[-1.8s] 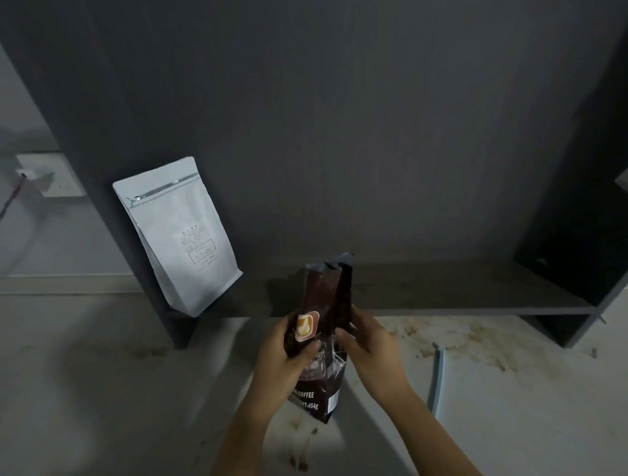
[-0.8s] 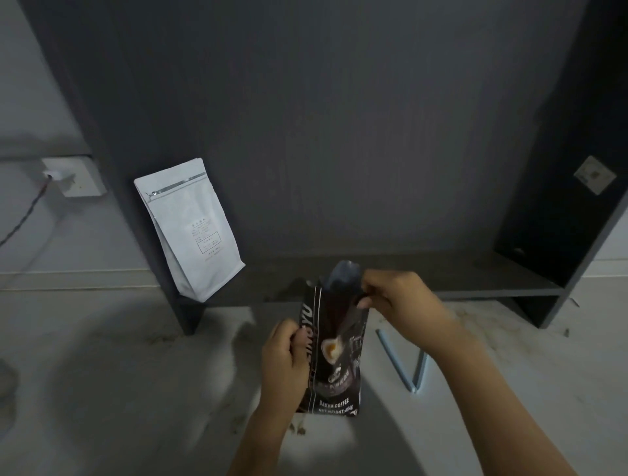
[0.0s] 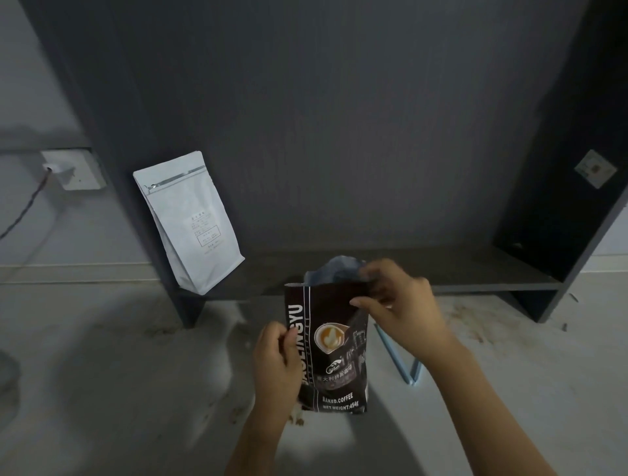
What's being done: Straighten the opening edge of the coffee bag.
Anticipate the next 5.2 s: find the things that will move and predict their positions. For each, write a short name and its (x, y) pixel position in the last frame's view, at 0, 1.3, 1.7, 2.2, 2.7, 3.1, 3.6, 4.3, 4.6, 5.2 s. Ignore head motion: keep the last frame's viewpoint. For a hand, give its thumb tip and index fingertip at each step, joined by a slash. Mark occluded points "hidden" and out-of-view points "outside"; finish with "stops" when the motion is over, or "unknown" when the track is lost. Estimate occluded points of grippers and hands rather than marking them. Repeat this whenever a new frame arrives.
dark brown coffee bag: (331, 342) (336, 349) (332, 355) (331, 355) (336, 361) (343, 365) (342, 370) (342, 379) stops
left hand: (293, 326)/(290, 345) (359, 316)/(338, 250) (378, 293)/(368, 292) (368, 292)/(366, 286) (328, 320)/(327, 305) (315, 318)/(323, 311) (300, 311)/(319, 321) (336, 346)/(336, 339) (327, 336)/(340, 338) (323, 334)/(330, 327)
right hand: (353, 299)/(361, 277) (348, 358)/(365, 340) (350, 348)/(353, 351) (342, 346)/(359, 318) (350, 322)/(349, 315) (369, 319)/(358, 315) (377, 312)/(360, 302) (343, 338)/(338, 331) (334, 338)/(344, 344) (352, 364)/(352, 325)

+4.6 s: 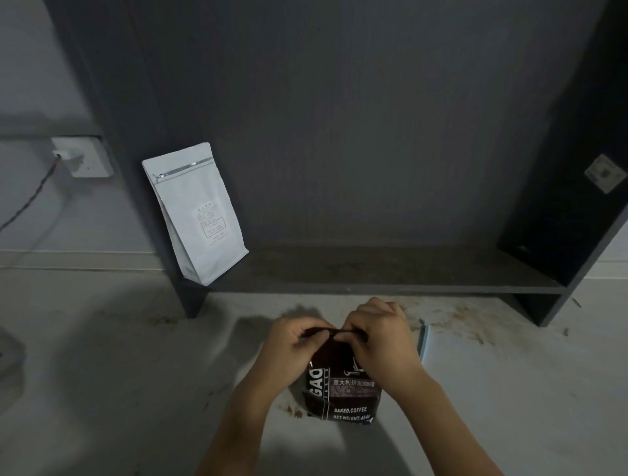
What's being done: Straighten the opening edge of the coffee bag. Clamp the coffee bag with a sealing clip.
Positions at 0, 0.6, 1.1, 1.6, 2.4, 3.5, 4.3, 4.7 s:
light blue sealing clip: (423, 342) (423, 342) (423, 342) (400, 338) (389, 325) (338, 337) (333, 347) (339, 348)
left hand: (329, 331)/(343, 332) (325, 328)/(333, 322) (346, 349)/(334, 334) (343, 350)/(336, 339) (343, 352)/(338, 341) (345, 348)/(334, 334) (342, 347)/(333, 331) (340, 345)/(331, 331)
right hand: (336, 332)/(346, 339) (353, 359)/(355, 320) (363, 349)/(374, 351) (405, 370)/(404, 353) (410, 336)/(412, 353) (377, 331)/(376, 321) (349, 339)/(356, 333) (354, 335)/(362, 332)

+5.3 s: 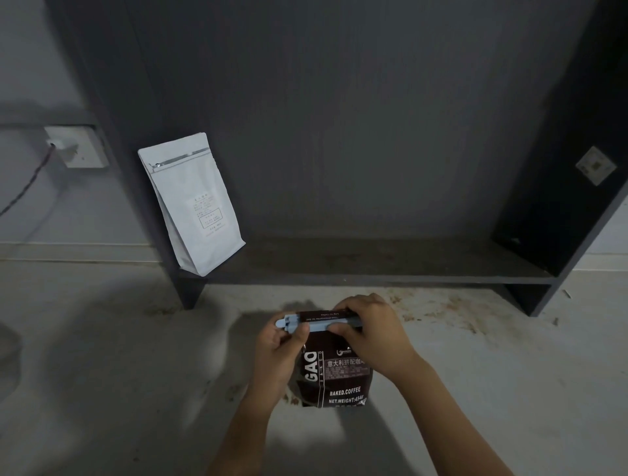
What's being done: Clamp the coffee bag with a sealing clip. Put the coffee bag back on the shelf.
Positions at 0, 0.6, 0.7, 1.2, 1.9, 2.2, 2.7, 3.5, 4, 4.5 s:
dark brown coffee bag: (335, 361) (335, 361) (335, 361) (333, 363) (329, 364) (330, 363) (338, 362) (320, 341) (282, 239) (265, 224)
light blue sealing clip: (320, 324) (321, 324) (320, 324) (318, 325) (319, 328) (319, 327) (335, 324) (312, 304) (274, 210) (251, 192)
left hand: (318, 327)/(310, 317) (310, 323)/(313, 319) (309, 324)/(313, 320) (309, 325)/(312, 323) (306, 325)/(306, 323) (312, 324)/(308, 325) (324, 349)/(323, 331) (314, 371)/(301, 331) (284, 259)/(269, 238) (265, 241)/(248, 227)
right hand: (329, 319)/(333, 311) (331, 319)/(335, 316) (331, 320)/(336, 315) (325, 321)/(328, 310) (323, 325)/(331, 322) (323, 325)/(329, 318) (359, 352)/(353, 333) (339, 320)/(332, 306) (298, 219)/(298, 199) (268, 274)/(282, 239)

